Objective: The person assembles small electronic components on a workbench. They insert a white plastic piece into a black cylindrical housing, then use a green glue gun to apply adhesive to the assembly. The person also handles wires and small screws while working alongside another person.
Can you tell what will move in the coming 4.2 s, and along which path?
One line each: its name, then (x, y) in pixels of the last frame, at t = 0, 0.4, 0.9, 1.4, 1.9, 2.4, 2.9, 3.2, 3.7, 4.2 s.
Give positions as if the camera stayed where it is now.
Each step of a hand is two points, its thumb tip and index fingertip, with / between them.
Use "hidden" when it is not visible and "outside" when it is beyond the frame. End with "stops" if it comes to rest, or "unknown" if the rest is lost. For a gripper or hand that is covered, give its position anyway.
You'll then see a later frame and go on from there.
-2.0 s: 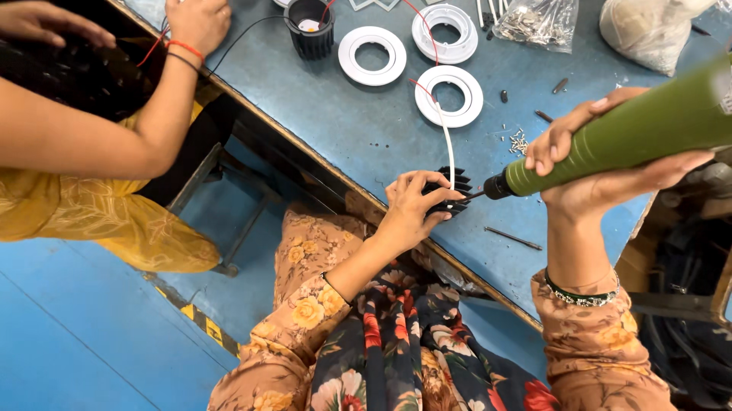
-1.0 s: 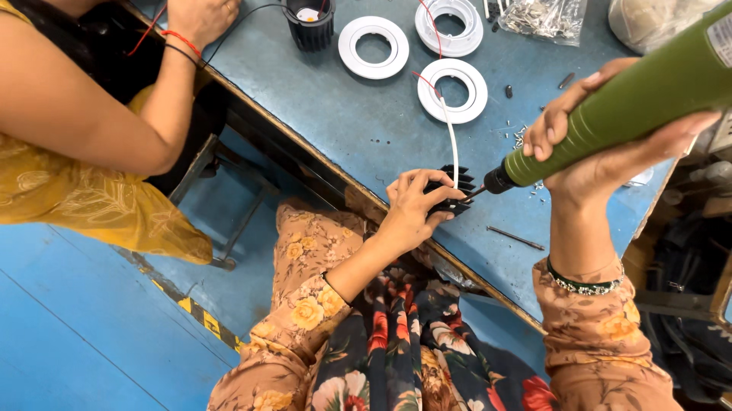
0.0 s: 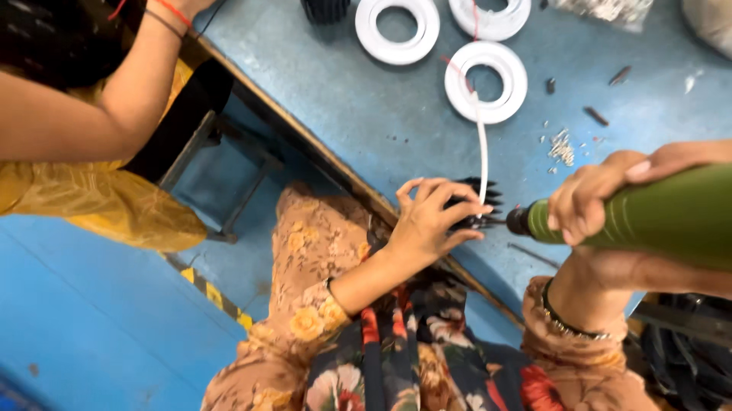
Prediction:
green electric screwdriver: (640, 212) outside outside outside hidden outside hidden hidden hidden hidden
black finned housing with white-sleeved wire: (472, 205) (472, 202) (467, 201) (436, 166) outside outside outside stops
black finned housing with loose red and black wires: (326, 8) (326, 8) (326, 8) (326, 8) (326, 8) (326, 8) outside outside (366, 27) (450, 208)
left hand: (477, 239)/(484, 211) (476, 232)/(481, 200) (465, 235)/(453, 172) (428, 167)/(454, 153) outside outside (343, 42)/outside (346, 23)/outside (375, 44)/outside (432, 169)/(461, 178)
right hand: outside/(634, 173) outside/(644, 173) outside outside (682, 224)/(675, 200) (663, 185)/(662, 169) (595, 190)/(603, 178) (580, 215)/(584, 202) (503, 225)/(502, 191) (436, 239)/(474, 180)

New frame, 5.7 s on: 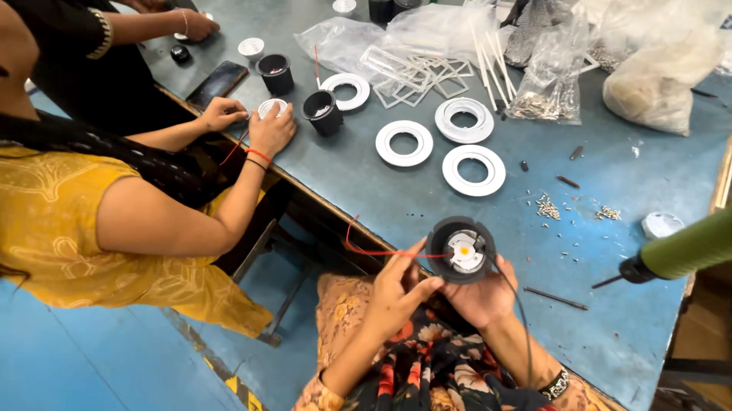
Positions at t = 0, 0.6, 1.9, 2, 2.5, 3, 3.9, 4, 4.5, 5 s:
black finned housing with loose red and black wires: (461, 250) (473, 271) (453, 279) (446, 287) (458, 293) (454, 283) (468, 272) (466, 274) (466, 285) (466, 294)
left hand: (435, 282)/(421, 244) (400, 250)/(408, 238) (333, 204)/(341, 196) (332, 200)/(342, 195) (408, 287)/(403, 287) (391, 265)/(403, 256) (404, 282)/(406, 274) (404, 275)/(407, 268) (442, 279)/(441, 268) (445, 273)/(445, 263)
right hand: (503, 256)/(464, 237) (509, 248)/(452, 239) (486, 268)/(454, 260) (478, 274)/(448, 265) (494, 284)/(463, 271) (484, 279)/(457, 265) (498, 267)/(468, 254) (498, 267)/(467, 253) (502, 276)/(465, 263) (497, 282)/(461, 268)

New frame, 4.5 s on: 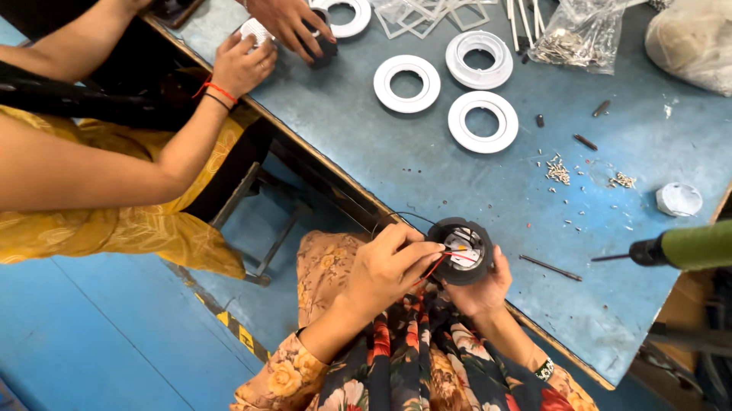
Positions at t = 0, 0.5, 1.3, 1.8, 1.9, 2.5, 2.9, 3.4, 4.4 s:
black finned housing with loose red and black wires: (460, 251) (458, 259) (465, 257) (460, 230) (457, 222) (467, 215) (472, 221) (477, 228) (375, 227)
left hand: (436, 254)/(437, 243) (440, 248)/(441, 237) (441, 269)/(455, 254) (439, 235)/(439, 227) (437, 231)/(437, 224) (451, 221)/(447, 217) (467, 259)/(459, 221) (481, 263)/(467, 201) (378, 262)/(365, 203)
right hand: (501, 246)/(461, 229) (495, 252)/(457, 234) (499, 250)/(460, 231) (498, 228)/(468, 208) (494, 219)/(475, 198) (506, 215)/(497, 210) (507, 215)/(487, 209) (529, 228)/(517, 231) (591, 223)/(580, 220)

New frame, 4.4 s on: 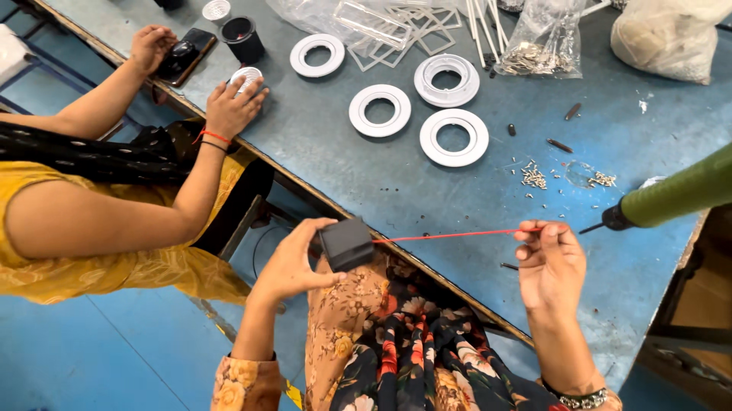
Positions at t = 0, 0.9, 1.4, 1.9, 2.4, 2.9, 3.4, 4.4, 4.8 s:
black finned housing with loose red and black wires: (345, 244) (436, 256) (408, 266) (399, 280) stops
left hand: (348, 277)/(336, 222) (306, 272)/(286, 254) (315, 251)/(341, 225) (287, 227)/(295, 204) (341, 290)/(326, 295) (363, 298)/(352, 297) (348, 290)/(339, 288) (351, 290)/(340, 291) (362, 311)/(353, 307)
right hand: (556, 225)/(546, 223) (468, 222)/(420, 217) (430, 230)/(398, 225) (421, 246)/(388, 247) (425, 249)/(391, 249) (423, 253)/(389, 253) stops

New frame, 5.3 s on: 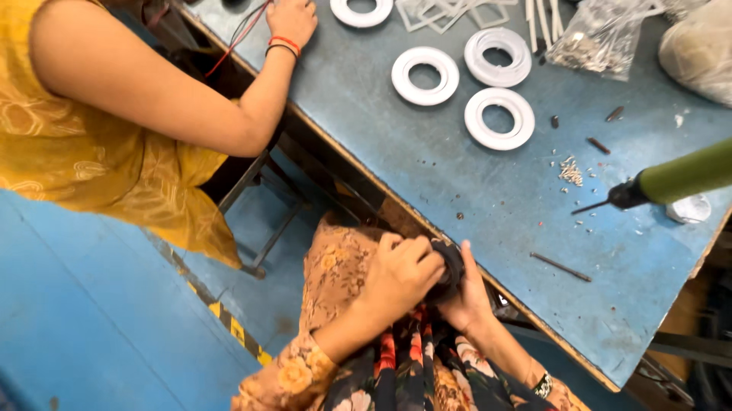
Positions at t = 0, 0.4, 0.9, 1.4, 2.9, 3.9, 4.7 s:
black finned housing with loose red and black wires: (444, 268) (434, 272) (431, 271) (412, 279) (432, 296) (454, 290) (460, 285)
left hand: (443, 266)/(437, 264) (429, 269)/(432, 264) (440, 298)/(422, 241) (443, 321)/(384, 242) (439, 331)/(438, 267) (454, 297)/(457, 280) (451, 265)/(449, 249)
right hand: (465, 244)/(432, 245) (456, 248)/(431, 241) (455, 241)/(426, 233) (453, 255)/(441, 261) (456, 298)/(448, 277) (434, 315)/(468, 262) (438, 298)/(489, 265)

